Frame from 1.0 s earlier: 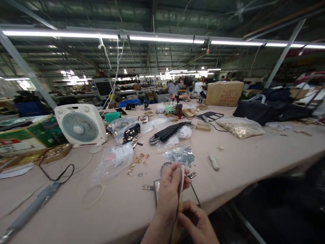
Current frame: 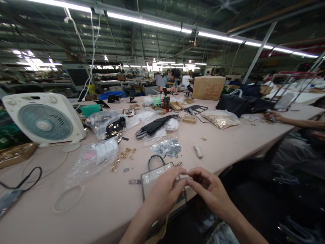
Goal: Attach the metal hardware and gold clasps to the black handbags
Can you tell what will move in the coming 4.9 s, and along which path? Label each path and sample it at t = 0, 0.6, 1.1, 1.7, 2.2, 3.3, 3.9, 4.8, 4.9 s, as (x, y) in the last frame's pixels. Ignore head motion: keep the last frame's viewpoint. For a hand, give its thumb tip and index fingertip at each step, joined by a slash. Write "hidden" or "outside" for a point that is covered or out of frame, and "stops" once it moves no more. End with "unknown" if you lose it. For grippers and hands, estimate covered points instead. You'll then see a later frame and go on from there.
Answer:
long white strip of adhesive tape: (182, 179) (183, 189) (181, 190) (183, 195) (174, 203) (166, 191) (166, 189) (164, 185) (166, 184)
left hand: (187, 180)/(188, 175) (187, 185)/(186, 196) (184, 187)/(181, 200) (185, 193)/(182, 204) (179, 198)/(175, 211) (169, 185)/(168, 191) (168, 184)/(171, 187) (166, 187)/(162, 168) (165, 190)/(162, 169)
right hand: (189, 182)/(188, 176) (192, 189)/(186, 181) (188, 189)/(185, 188) (188, 193)/(187, 195) (182, 198)/(183, 202) (167, 167)/(170, 171) (166, 172)/(167, 166) (173, 167)/(172, 163) (171, 179)/(167, 172)

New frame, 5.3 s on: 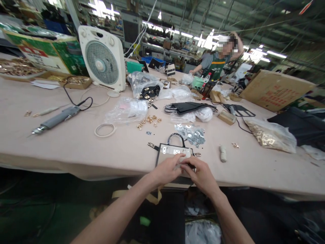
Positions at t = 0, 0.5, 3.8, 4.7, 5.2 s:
long white strip of adhesive tape: (182, 161) (183, 173) (190, 174) hidden hidden
left hand: (182, 170)/(186, 156) (182, 171)/(179, 181) (188, 172)/(183, 181) unknown
right hand: (183, 165)/(180, 165) (187, 176)/(187, 164) (187, 182)/(188, 165) unknown

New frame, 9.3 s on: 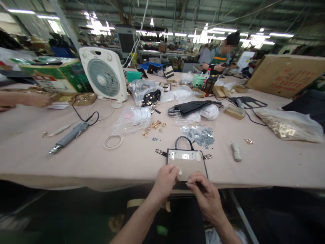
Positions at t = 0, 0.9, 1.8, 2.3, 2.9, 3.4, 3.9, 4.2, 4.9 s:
long white strip of adhesive tape: (178, 171) (177, 175) (179, 173) (182, 170) (183, 163) (191, 160) (199, 167) (206, 176) (205, 179)
left hand: (178, 167)/(178, 177) (180, 170)/(181, 175) (180, 169)/(182, 174) (180, 169)/(184, 175) (186, 165)/(187, 160) (192, 164)/(190, 152) (207, 171)/(196, 151) (212, 177)/(209, 191) (203, 180)/(202, 193)
right hand: (191, 181)/(191, 184) (183, 152)/(182, 154) (183, 153)/(182, 153) (183, 149)/(181, 148) (193, 153)/(190, 146) (199, 167)/(197, 159) (209, 171)/(205, 172) (217, 178)/(212, 178) (211, 185)/(202, 174)

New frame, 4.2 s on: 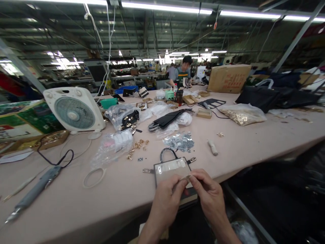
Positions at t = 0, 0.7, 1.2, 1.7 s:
long white strip of adhesive tape: (184, 180) (184, 183) (171, 204) (163, 215)
left hand: (187, 179)/(189, 193) (182, 185)/(185, 197) (171, 198)/(174, 212) (160, 210)/(167, 213)
right hand: (192, 178)/(190, 180) (188, 186)/(180, 179) (176, 199)/(174, 203) (160, 169)/(161, 170)

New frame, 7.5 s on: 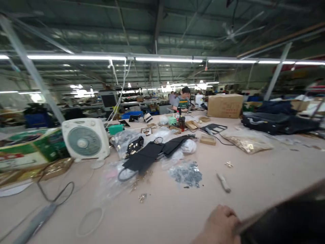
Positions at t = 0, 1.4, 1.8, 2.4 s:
black handbag with gold clasp: (144, 157) (144, 150) (155, 152) outside
left hand: outside/(250, 227) (147, 138)/(142, 139) (144, 140)/(141, 136) outside

